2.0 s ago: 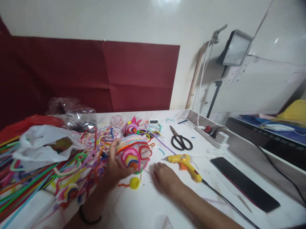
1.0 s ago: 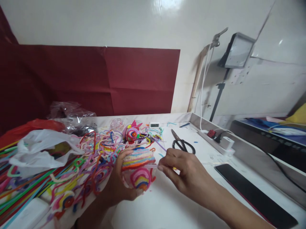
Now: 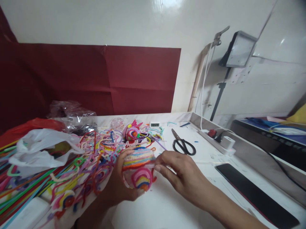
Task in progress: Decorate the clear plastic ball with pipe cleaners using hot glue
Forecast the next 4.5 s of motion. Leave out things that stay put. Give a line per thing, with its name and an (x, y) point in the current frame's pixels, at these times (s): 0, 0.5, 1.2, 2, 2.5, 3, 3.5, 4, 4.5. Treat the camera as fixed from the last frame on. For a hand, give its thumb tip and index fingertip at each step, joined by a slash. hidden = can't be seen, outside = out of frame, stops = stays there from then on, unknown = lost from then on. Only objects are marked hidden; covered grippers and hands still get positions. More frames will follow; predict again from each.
clear plastic ball decorated with pipe cleaners: (139, 169) (140, 169) (141, 171) (153, 181) (153, 180) (153, 180) (153, 179) (152, 179) (152, 176)
light pink pipe cleaner: (151, 166) (152, 166) (154, 168) (168, 171) hidden hidden hidden hidden hidden
left hand: (143, 186)/(133, 152) (144, 187)/(135, 154) (144, 188)/(136, 155) (156, 201)/(147, 163) (154, 199)/(149, 161) (152, 196)/(157, 176) (151, 196)/(153, 174) (148, 193)/(151, 171) (145, 192)/(149, 169)
right hand: (156, 166)/(157, 173) (155, 167)/(159, 174) (156, 171)/(161, 171) (163, 177)/(165, 165) (162, 177)/(164, 167) (160, 177)/(163, 165) (166, 177)/(166, 168) (172, 177)/(170, 171) (172, 180)/(169, 173)

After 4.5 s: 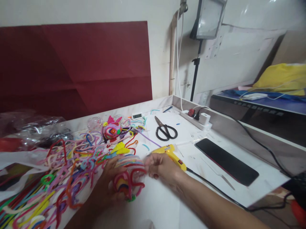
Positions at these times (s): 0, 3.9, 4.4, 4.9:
clear plastic ball decorated with pipe cleaners: (130, 176) hidden hidden (111, 162)
light pink pipe cleaner: hidden (150, 183) (149, 187) (143, 184)
right hand: (151, 173)/(147, 167) (124, 163)/(132, 158) (124, 166)/(132, 158) (121, 163)/(131, 157)

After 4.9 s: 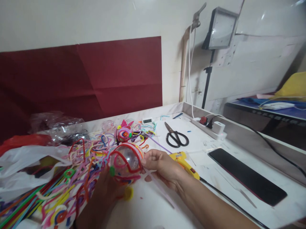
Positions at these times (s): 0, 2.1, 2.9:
light pink pipe cleaner: (158, 186) (139, 192) (142, 191)

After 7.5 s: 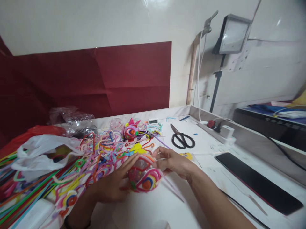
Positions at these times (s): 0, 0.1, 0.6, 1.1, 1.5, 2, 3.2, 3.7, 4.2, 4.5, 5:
clear plastic ball decorated with pipe cleaners: (144, 173) (144, 173) (145, 172) (145, 171) (143, 170) (142, 170) (137, 166) (133, 161) (133, 160) (130, 160) (134, 161)
light pink pipe cleaner: (170, 185) (170, 185) (170, 185) (168, 184) (167, 182) (163, 169) (161, 157) (153, 146) (152, 144) (144, 138) (153, 143)
left hand: (131, 192)/(138, 157) (131, 200)/(137, 157) (145, 188)/(140, 155) (145, 185)/(143, 155) (145, 185)/(144, 156) (144, 182)/(142, 156) (140, 172)/(135, 152) (135, 169)/(130, 148) (135, 168)/(131, 148) (129, 164)/(127, 144) (134, 169)/(130, 147)
right hand: (153, 167)/(154, 159) (153, 167)/(154, 159) (152, 167)/(154, 158) (150, 168)/(153, 158) (148, 166)/(152, 157) (149, 159)/(153, 156) (176, 183)/(176, 187) (191, 167)/(191, 165) (154, 150)/(157, 150) (155, 153)/(156, 153) (158, 157)/(154, 152)

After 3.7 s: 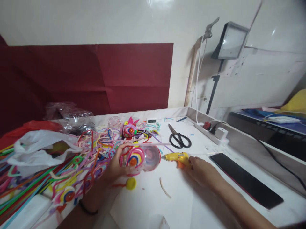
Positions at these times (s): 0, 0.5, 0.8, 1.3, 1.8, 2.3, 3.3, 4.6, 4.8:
clear plastic ball decorated with pipe cleaners: (132, 158) (132, 157) (129, 157) (133, 158) (141, 168) (145, 174) (152, 179) (156, 178) (154, 176)
light pink pipe cleaner: (152, 144) (150, 143) (143, 136) (152, 141) (171, 168) (175, 184) hidden hidden hidden
left hand: (134, 166)/(129, 146) (133, 165)/(130, 146) (128, 161)/(126, 142) (134, 166)/(129, 145) (142, 183)/(140, 154) (142, 189)/(147, 159) (146, 209)/(141, 153) (149, 205)/(146, 155) (151, 202)/(145, 155)
right hand: (187, 165)/(187, 164) (152, 148)/(154, 148) (153, 152)/(153, 151) (156, 156)/(152, 150) (156, 166)/(149, 159) (160, 166)/(154, 164) (155, 198)/(154, 160) (159, 198)/(160, 156) (158, 195)/(159, 156)

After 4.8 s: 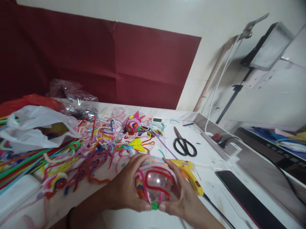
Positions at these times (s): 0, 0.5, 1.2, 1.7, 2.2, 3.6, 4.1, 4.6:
clear plastic ball decorated with pipe cleaners: (155, 183) (153, 183) (153, 182) (157, 179) (156, 178) (146, 171) (141, 166) (136, 161)
light pink pipe cleaner: hidden hidden hidden hidden (177, 209) (169, 172) (167, 174) (165, 176)
left hand: (149, 211)/(148, 156) (148, 211)/(148, 158) (149, 208)/(148, 155) (155, 204)/(145, 153) (158, 207)/(150, 158) (145, 190)/(137, 150) unknown
right hand: (160, 207)/(163, 160) (169, 176)/(166, 170) (159, 198)/(163, 166) (168, 189)/(165, 162) (171, 184)/(162, 164) (168, 182)/(161, 162) (159, 194)/(165, 160) (157, 201)/(164, 155)

